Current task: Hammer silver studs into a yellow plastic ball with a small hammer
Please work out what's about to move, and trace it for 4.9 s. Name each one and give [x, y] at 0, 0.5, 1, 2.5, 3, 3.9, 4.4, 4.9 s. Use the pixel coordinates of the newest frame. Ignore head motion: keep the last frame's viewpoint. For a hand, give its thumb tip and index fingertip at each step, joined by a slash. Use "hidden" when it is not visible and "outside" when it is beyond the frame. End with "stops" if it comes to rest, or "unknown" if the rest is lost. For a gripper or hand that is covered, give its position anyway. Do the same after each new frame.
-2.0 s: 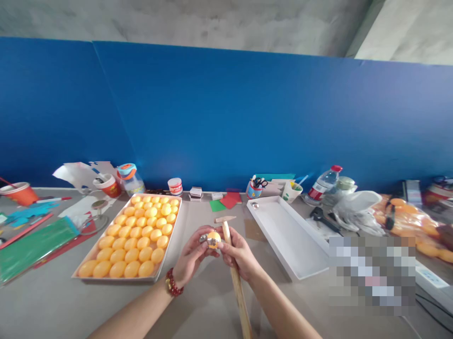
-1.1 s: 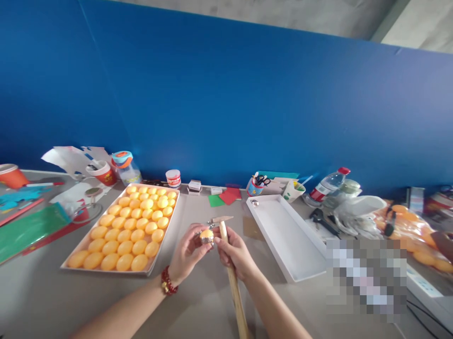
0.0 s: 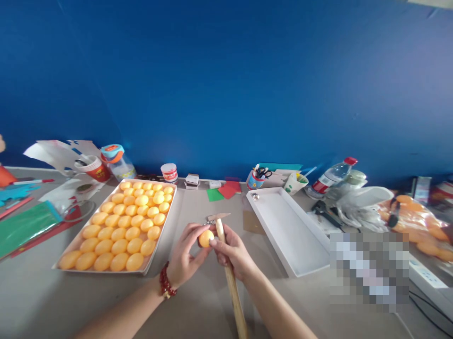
yellow plastic ball with silver studs: [206, 238] [203, 232] [209, 241] [189, 247] [196, 233] [196, 235] [190, 243] [204, 239]
left hand: [208, 245]/[212, 227] [201, 233]/[205, 227] [202, 234]/[207, 227] [196, 224]/[192, 246] [196, 224]/[202, 226] [202, 230]/[204, 227] [196, 224]/[193, 241] [207, 245]/[204, 219]
right hand: [213, 239]/[212, 230] [212, 241]/[215, 227] [208, 250]/[210, 232] [216, 234]/[214, 233] [216, 232]/[214, 233] [215, 232]/[214, 232] [220, 228]/[218, 227] [216, 231]/[214, 233]

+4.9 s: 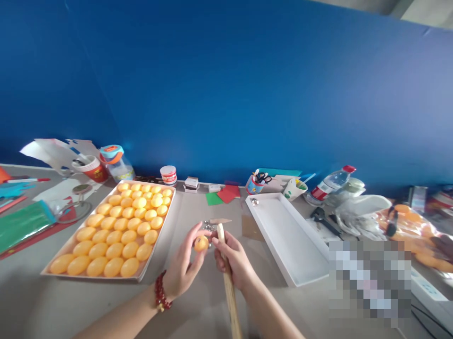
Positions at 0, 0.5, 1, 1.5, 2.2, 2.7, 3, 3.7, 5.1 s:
left hand: [204, 251]/[202, 224] [209, 259]/[211, 235] [205, 253]/[210, 237] [205, 253]/[210, 235] [205, 253]/[209, 237] [206, 251]/[208, 234] [205, 249]/[208, 232] [202, 247]/[200, 233] [197, 239]/[202, 232]
right hand: [214, 236]/[212, 238] [207, 250]/[207, 242] [212, 244]/[209, 244] [212, 246]/[210, 241] [215, 239]/[210, 240] [213, 240]/[210, 238] [213, 240]/[210, 237] [210, 241]/[209, 238] [214, 238]/[212, 236]

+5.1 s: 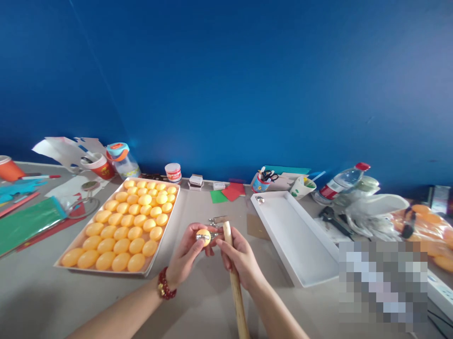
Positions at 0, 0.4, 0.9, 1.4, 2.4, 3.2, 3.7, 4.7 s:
yellow plastic ball with silver studs: [203, 237] [212, 239] [211, 240] [210, 241] [197, 230] [204, 232] stops
small hammer with wooden handle: [233, 268] [233, 269] [231, 270] [231, 269] [235, 223] [231, 225] [233, 224] [223, 233]
left hand: [202, 238]/[207, 231] [208, 243]/[210, 227] [209, 248]/[212, 230] [210, 251]/[211, 232] [197, 225]/[202, 221] [210, 243]/[210, 225] stops
right hand: [219, 237]/[217, 234] [217, 241]/[218, 232] [217, 241]/[215, 234] [217, 241]/[216, 234] [223, 222]/[222, 219] [223, 229]/[222, 230] [222, 226]/[222, 225] [208, 237]/[212, 232]

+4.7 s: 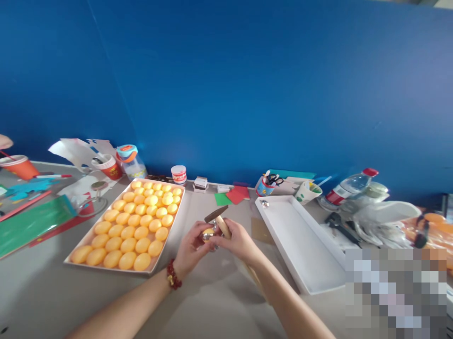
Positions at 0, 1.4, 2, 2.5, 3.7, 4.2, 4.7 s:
small hammer with wooden handle: [228, 235] [227, 233] [231, 231] [233, 248] [232, 249] [241, 244] [226, 246]
left hand: [213, 242]/[214, 228] [213, 242]/[215, 228] [209, 237]/[208, 224] [213, 239]/[216, 228] [213, 240]/[215, 227] [213, 244]/[216, 234] [199, 230]/[210, 225]
right hand: [213, 239]/[217, 234] [210, 239]/[219, 235] [221, 228]/[224, 236] [227, 244]/[224, 240] [227, 246]/[226, 246] [233, 241]/[233, 234] [225, 253]/[227, 242]

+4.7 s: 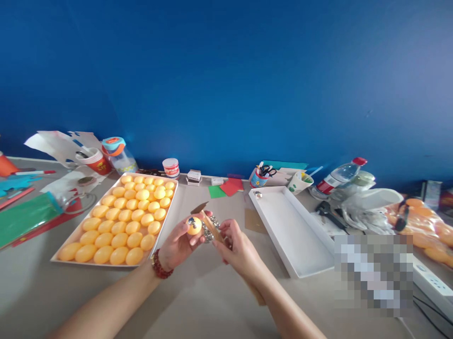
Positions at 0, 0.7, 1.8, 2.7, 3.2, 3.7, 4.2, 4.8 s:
small hammer with wooden handle: [219, 237] [234, 230] [228, 239] [229, 241] [232, 241] [229, 241] [227, 241] [226, 242]
left hand: [191, 222]/[203, 217] [200, 221]/[201, 207] [200, 232]/[197, 221] [201, 232]/[200, 223] [197, 229]/[199, 221] [196, 228]/[200, 222] [199, 231]/[199, 218] [199, 232]/[202, 218]
right hand: [218, 243]/[220, 233] [236, 235]/[233, 233] [233, 246]/[228, 238] stops

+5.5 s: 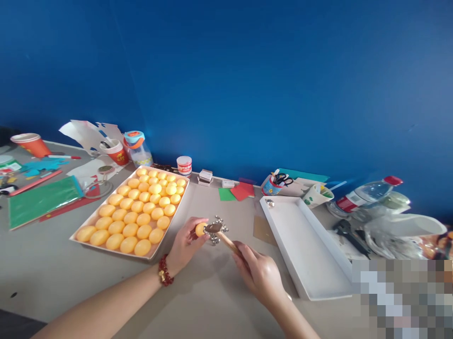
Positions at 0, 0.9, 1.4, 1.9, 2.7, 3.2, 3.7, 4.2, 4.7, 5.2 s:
small hammer with wooden handle: [233, 247] [236, 250] [237, 247] [242, 247] [242, 246] [241, 245] [242, 244] [246, 242] [248, 240] [240, 235]
left hand: [209, 235]/[210, 222] [204, 229]/[204, 224] [206, 232]/[204, 225] [206, 230]/[210, 233] [209, 236]/[207, 228] [198, 227]/[211, 224] [206, 230]/[205, 232] [208, 234]/[209, 230] [208, 236]/[210, 233] [210, 239]/[212, 230]
right hand: [240, 256]/[234, 247] [240, 258]/[235, 247] [243, 256]/[237, 246] [245, 254]/[241, 244] [245, 252]/[240, 244] [245, 253]/[240, 244] [246, 251]/[241, 243] [247, 249]/[243, 241] [245, 248]/[246, 238] [237, 247]/[238, 245]

